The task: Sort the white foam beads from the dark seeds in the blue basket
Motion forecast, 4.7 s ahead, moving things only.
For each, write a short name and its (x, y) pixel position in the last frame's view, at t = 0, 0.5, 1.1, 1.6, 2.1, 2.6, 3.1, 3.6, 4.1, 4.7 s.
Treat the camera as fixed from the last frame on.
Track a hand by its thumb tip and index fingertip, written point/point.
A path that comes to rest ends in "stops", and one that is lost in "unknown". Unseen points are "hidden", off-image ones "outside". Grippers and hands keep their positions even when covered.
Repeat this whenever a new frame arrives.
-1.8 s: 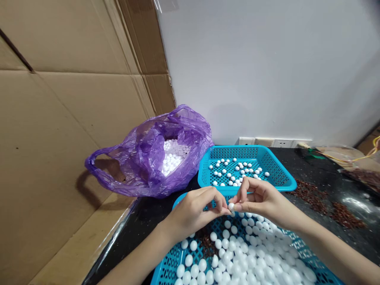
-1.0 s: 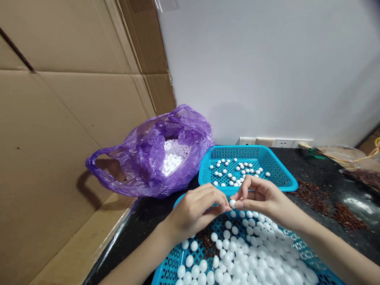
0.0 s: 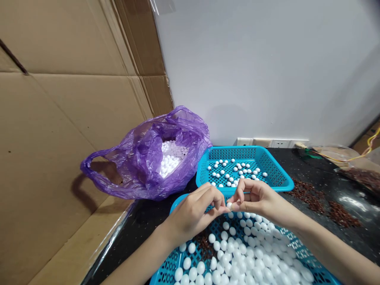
white foam bead: (232, 231) (232, 231) (232, 231) (232, 233) (231, 225) (232, 194) (232, 198) (231, 210) stops
left hand: (225, 210)/(218, 212) (225, 209)/(217, 212) (218, 220)/(222, 218) (214, 219)/(218, 219) (211, 219)/(212, 223) (219, 211)/(221, 212) (220, 206)/(221, 206) (220, 204)/(222, 209) (220, 210)/(224, 213) (220, 209)/(223, 212)
right hand: (233, 208)/(244, 202) (234, 201)/(243, 196) (241, 183)/(235, 183) (238, 237)/(231, 234) (237, 230)/(232, 227) (232, 199)/(231, 194) (233, 204)/(232, 199) (233, 220)/(232, 212) (234, 217)/(229, 208) (235, 218)/(232, 212)

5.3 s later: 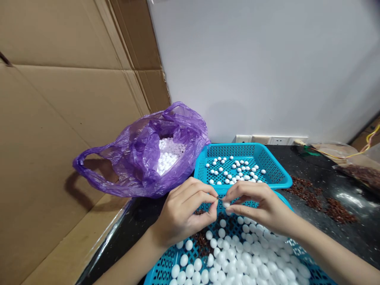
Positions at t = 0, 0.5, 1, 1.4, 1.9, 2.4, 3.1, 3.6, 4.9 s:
white foam bead: (223, 223) (223, 223) (223, 223) (227, 226) (230, 226) (229, 210) (229, 211) (227, 213) (228, 209)
small dark brown seed: (218, 199) (221, 203) (222, 203) (222, 203) (222, 205) (221, 203) (223, 209) hidden hidden
left hand: (214, 200)/(218, 206) (218, 205)/(219, 210) (217, 205)/(219, 210) (218, 206)/(219, 211) (218, 205)/(219, 211) (216, 205)/(219, 210) (218, 210)/(220, 217) (219, 212)/(220, 220) (218, 210)/(221, 215)
right hand: (229, 212)/(227, 211) (229, 206)/(225, 205) (240, 236)/(224, 225) (233, 230)/(226, 230) (238, 228)/(231, 228) (230, 219)/(231, 210) (230, 222)/(232, 215) stops

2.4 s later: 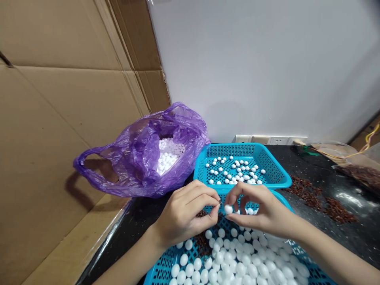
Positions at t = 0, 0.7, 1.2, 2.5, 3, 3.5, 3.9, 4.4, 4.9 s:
white foam bead: hidden hidden hidden hidden hidden (228, 214) (230, 214) (232, 214) (226, 197)
left hand: (215, 205)/(218, 210) (218, 210)/(220, 217) (219, 211)/(220, 220) (218, 210)/(221, 215) (219, 212)/(217, 202) (222, 209)/(215, 213) (222, 215)/(220, 218) (214, 218)/(222, 221) (212, 226)/(219, 224)
right hand: (230, 218)/(230, 209) (230, 221)/(231, 214) (229, 223)/(230, 217) (229, 220)/(231, 215) (232, 216)/(222, 208) (241, 172)/(238, 165) (238, 217)/(223, 222) (240, 213)/(234, 220) (228, 199)/(224, 199)

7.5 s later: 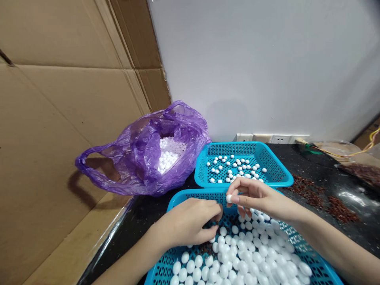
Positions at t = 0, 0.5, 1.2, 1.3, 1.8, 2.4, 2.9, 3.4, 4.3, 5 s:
white foam bead: (229, 198) (229, 199) (232, 209) (232, 211) (230, 208) (228, 209) (228, 210) (227, 209) (228, 206) (232, 203)
small dark brown seed: hidden hidden (222, 197) (222, 198) (223, 202) (224, 204) (224, 206) (224, 206) (224, 204) (226, 202)
left hand: (213, 226)/(216, 226) (221, 226)/(217, 225) (214, 200)/(219, 201) (214, 201)/(218, 203) (216, 206)/(214, 208) (218, 207)/(205, 217) (218, 209)/(201, 223) (218, 209)/(201, 226) (218, 209)/(205, 220) (216, 203)/(220, 200)
right hand: (231, 200)/(231, 199) (231, 202)/(231, 200) (235, 217)/(235, 212) (234, 219)/(234, 214) (232, 218)/(230, 211) (233, 219)/(230, 211) (231, 221)/(228, 212) (231, 218)/(228, 212) (232, 215)/(230, 208) (237, 212)/(234, 203)

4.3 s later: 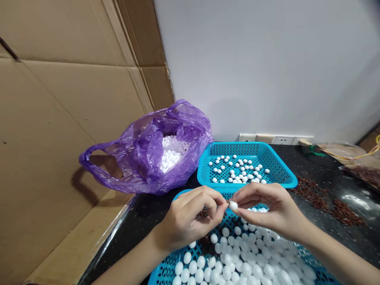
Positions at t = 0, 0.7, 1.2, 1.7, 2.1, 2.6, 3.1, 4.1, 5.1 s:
left hand: (222, 209)/(210, 220) (221, 203)/(225, 200) (230, 213)/(228, 214) (231, 215)/(226, 213) (230, 214)/(221, 205) (228, 216)/(226, 208) (231, 216)/(230, 209) (232, 215)/(230, 213) (232, 215)/(226, 211)
right hand: (237, 215)/(235, 208) (242, 212)/(239, 203) (242, 218)/(235, 210) (241, 219)/(233, 214) (240, 219)/(232, 216) (240, 212)/(236, 205) (240, 213)/(234, 206) (240, 216)/(233, 211) (241, 216)/(234, 210)

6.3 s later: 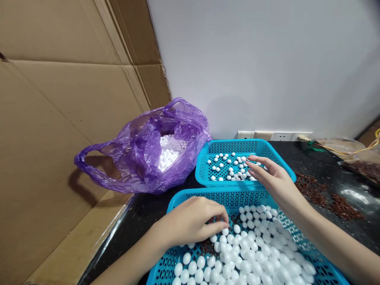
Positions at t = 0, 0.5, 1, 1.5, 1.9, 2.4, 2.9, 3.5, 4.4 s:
white foam bead: (225, 231) (222, 230) (219, 230) (218, 229) (215, 221) (223, 215) (230, 206) (230, 210) (229, 213)
left hand: (225, 227)/(228, 228) (220, 234)/(224, 232) (217, 236)/(220, 231) (215, 237)/(219, 232) (214, 228)/(217, 223) (223, 222)/(222, 217) (224, 222)/(219, 218) (203, 229)/(206, 232) (222, 210)/(231, 208)
right hand: (249, 163)/(248, 160) (235, 211)/(228, 215) (236, 232)/(227, 239) (238, 234)/(228, 242) (237, 226)/(222, 232) (232, 223)/(228, 216) (232, 211)/(231, 205) (236, 214)/(231, 211) (234, 223)/(232, 205)

